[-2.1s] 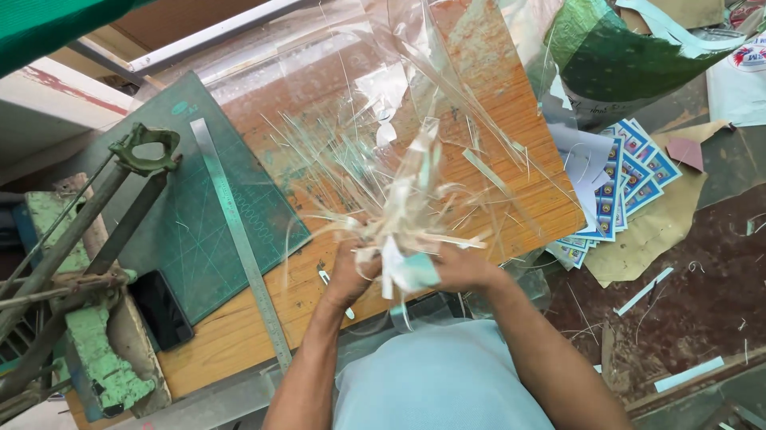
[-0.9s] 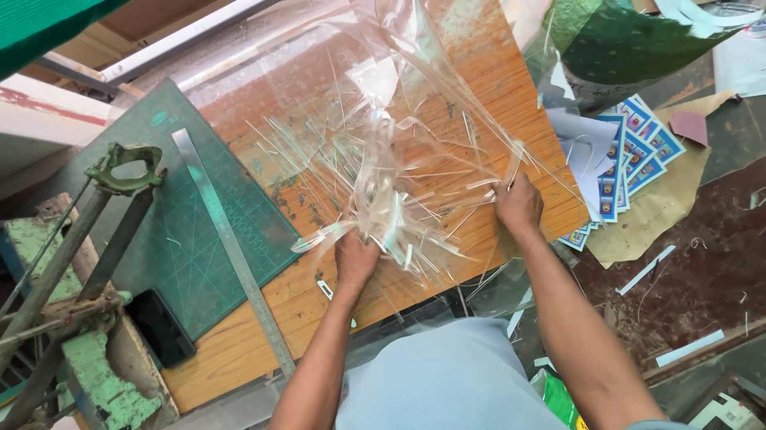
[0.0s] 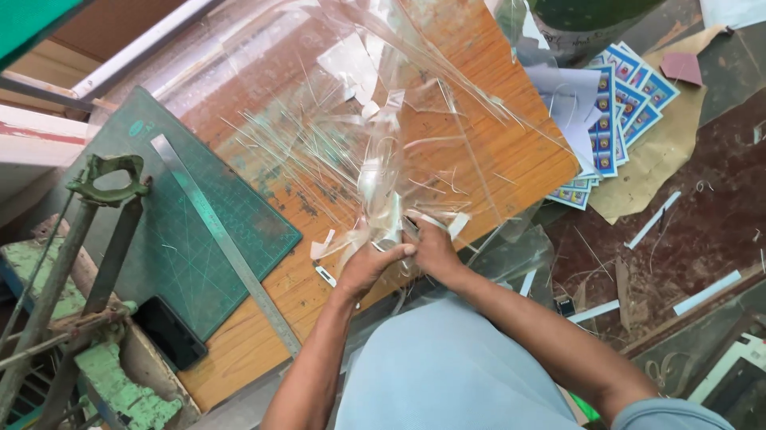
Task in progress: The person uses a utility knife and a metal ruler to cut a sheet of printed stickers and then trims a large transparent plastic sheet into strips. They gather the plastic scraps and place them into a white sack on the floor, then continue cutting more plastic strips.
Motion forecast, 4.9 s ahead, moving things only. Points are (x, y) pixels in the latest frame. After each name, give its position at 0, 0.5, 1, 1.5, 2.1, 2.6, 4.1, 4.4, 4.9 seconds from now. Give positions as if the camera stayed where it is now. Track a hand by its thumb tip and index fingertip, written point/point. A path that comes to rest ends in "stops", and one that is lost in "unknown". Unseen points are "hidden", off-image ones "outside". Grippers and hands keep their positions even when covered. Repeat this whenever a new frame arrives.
bundle of clear plastic strips: (383, 209) (282, 178) (175, 245) (205, 228) (342, 221) (160, 293) outside (259, 406) (196, 410)
left hand: (412, 251)/(386, 208) (302, 219)/(280, 195) (228, 279)/(201, 266) (267, 267)/(226, 245) (348, 266)/(347, 227) (217, 301)/(207, 292) outside/(202, 429) outside/(289, 389) (244, 425)/(219, 399)
right hand: (401, 235)/(405, 220) (498, 217)/(511, 200) (559, 143)/(589, 127) (598, 136)/(603, 148) (375, 245)/(362, 228) (397, 223)/(384, 203) (339, 310)/(325, 307) (294, 396)/(286, 402) (342, 312)/(347, 298)

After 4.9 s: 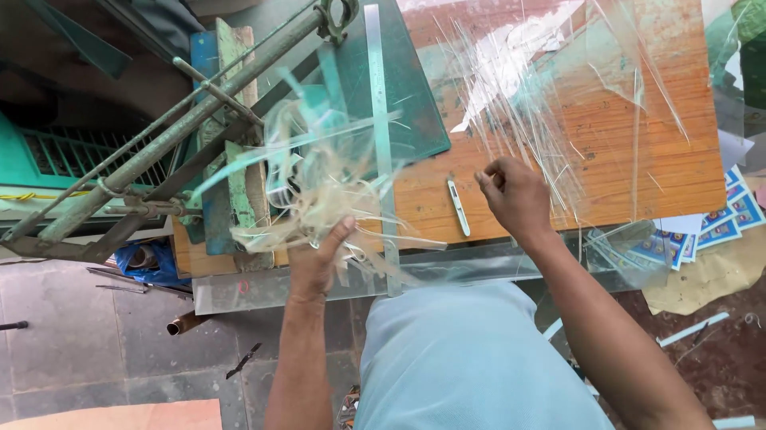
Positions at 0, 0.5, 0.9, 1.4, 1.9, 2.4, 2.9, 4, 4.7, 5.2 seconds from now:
bundle of clear plastic strips: (317, 191) (377, 178) (422, 155) (425, 151) (416, 158) (413, 156) (450, 171) (434, 156) (439, 158) (432, 159)
white utility knife: (458, 207) (502, 214) (565, 221) (551, 192) (557, 201) (502, 165) (474, 206) (571, 215) (537, 196) (555, 151)
left hand: (353, 224)/(333, 199) (399, 213)/(381, 187) (443, 192)/(429, 164) (441, 186)/(430, 160) (440, 188)/(421, 162) (445, 185)/(422, 166) (478, 187)/(470, 176) (451, 188)/(432, 162) (464, 187)/(440, 162) (461, 188)/(440, 166)
right hand: (468, 186)/(479, 177) (505, 221)/(509, 205) (582, 234)/(569, 210) (566, 203)/(552, 181) (552, 199)/(557, 178) (500, 175)/(501, 166) (465, 212)/(460, 206) (578, 223)/(564, 206) (548, 202)/(537, 177) (556, 152)/(555, 147)

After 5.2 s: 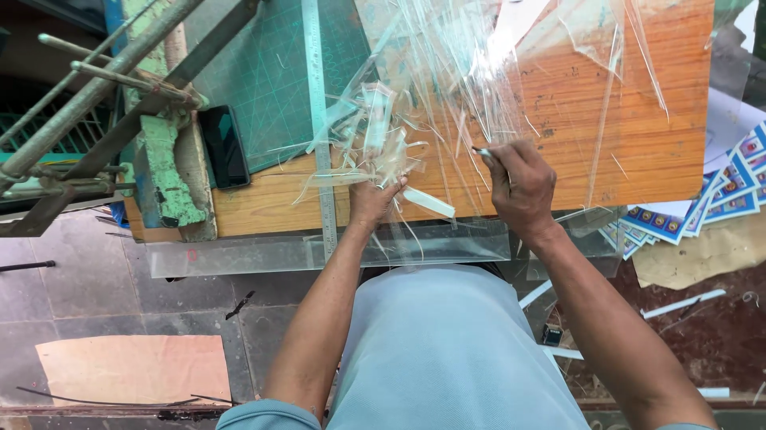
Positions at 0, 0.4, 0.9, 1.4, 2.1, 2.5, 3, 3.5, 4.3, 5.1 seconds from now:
bundle of clear plastic strips: (375, 149) (366, 164) (359, 151) (362, 144) (370, 149) (368, 145) (366, 148) (371, 151) (385, 162) (342, 138)
white utility knife: (486, 156) (442, 197) (395, 242) (497, 226) (489, 225) (488, 224) (467, 216) (472, 199) (402, 213) (507, 203)
left hand: (405, 181)/(384, 156) (357, 191)/(382, 178) (386, 181)/(377, 160) (381, 183)/(360, 158) (385, 183)/(363, 155) (386, 182)/(364, 154) (383, 185)/(363, 157) (384, 182)/(366, 153) (396, 187)/(403, 178) (361, 163)/(357, 148)
right hand: (484, 160)/(483, 155) (388, 226)/(382, 216) (411, 247)/(394, 232) (510, 233)/(492, 218) (501, 231)/(481, 220) (498, 229)/(478, 219) (472, 225)/(464, 203) (478, 191)/(469, 190) (388, 217)/(402, 203) (515, 217)/(513, 192)

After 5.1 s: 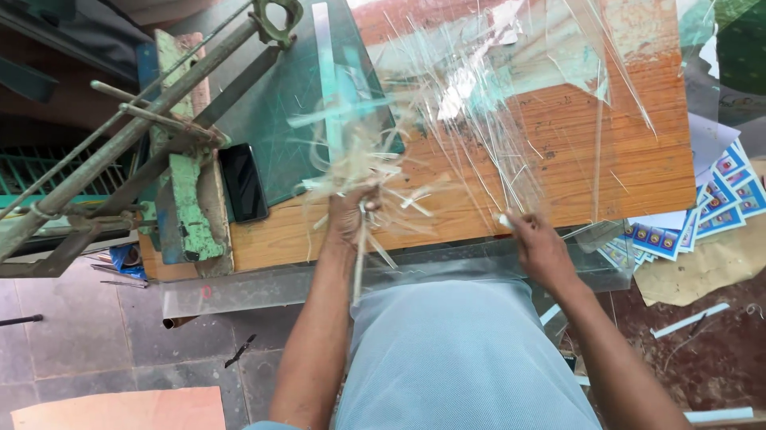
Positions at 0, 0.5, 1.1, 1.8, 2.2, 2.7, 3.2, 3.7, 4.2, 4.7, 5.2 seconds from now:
bundle of clear plastic strips: (356, 161) (333, 164) (340, 173) (341, 173) (342, 176) (352, 175) (384, 178) (370, 179) (370, 155) (367, 149) (363, 146)
white utility knife: (505, 221) (503, 239) (502, 241) (508, 195) (487, 233) (512, 171) (422, 191) (507, 176) (539, 120) (522, 75) (527, 76)
left hand: (372, 183)/(369, 170) (348, 192)/(346, 179) (352, 194)/(347, 177) (358, 196)/(349, 173) (358, 196)/(347, 174) (373, 189)/(365, 174) (407, 206)/(402, 178) (390, 202)/(369, 173) (388, 193)/(371, 163) (390, 189)/(367, 158) (389, 187)/(365, 157)
right hand: (514, 233)/(510, 211) (518, 253)/(500, 232) (490, 241)/(500, 215) (499, 198)/(503, 190) (491, 232)/(490, 226) (474, 173)/(469, 178) (416, 201)/(415, 188) (485, 180)/(493, 176) (546, 125)/(544, 115) (533, 76)/(523, 63) (535, 79)/(523, 71)

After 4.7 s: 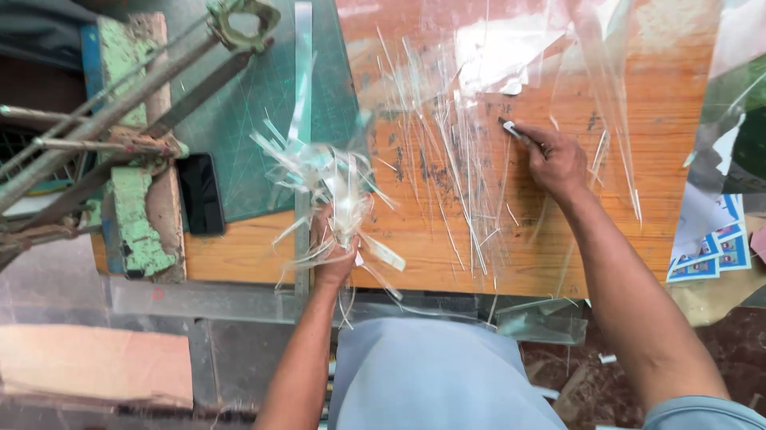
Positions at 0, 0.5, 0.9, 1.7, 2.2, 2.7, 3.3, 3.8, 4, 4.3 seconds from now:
bundle of clear plastic strips: (335, 191) (332, 186) (332, 188) (337, 196) (332, 196) (382, 239) (395, 281) (416, 295) (504, 369) outside
white utility knife: (517, 133) (522, 133) (532, 166) stops
left hand: (356, 235)/(334, 204) (356, 232)/(332, 201) (356, 234)/(333, 202) (357, 232)/(338, 204) (356, 237)/(332, 204) (389, 277)/(379, 235) (402, 334)/(402, 307) (359, 318)/(379, 286) (433, 370)/(447, 321) outside/(623, 405)
right hand: (527, 139)/(519, 122) (529, 142)/(519, 129) (492, 122)/(504, 117) (489, 194)/(485, 185) (494, 226)/(492, 227) (437, 261)/(437, 255) (388, 312)/(407, 280) (481, 379)/(507, 365) outside/(591, 429) outside

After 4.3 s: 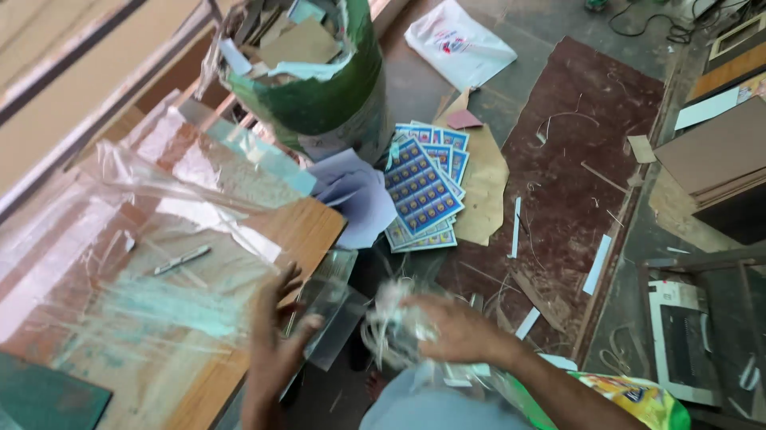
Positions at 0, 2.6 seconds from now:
bundle of clear plastic strips: (407, 328) outside
left hand: (327, 317)/(306, 272) outside
right hand: (423, 339)/(403, 300) outside

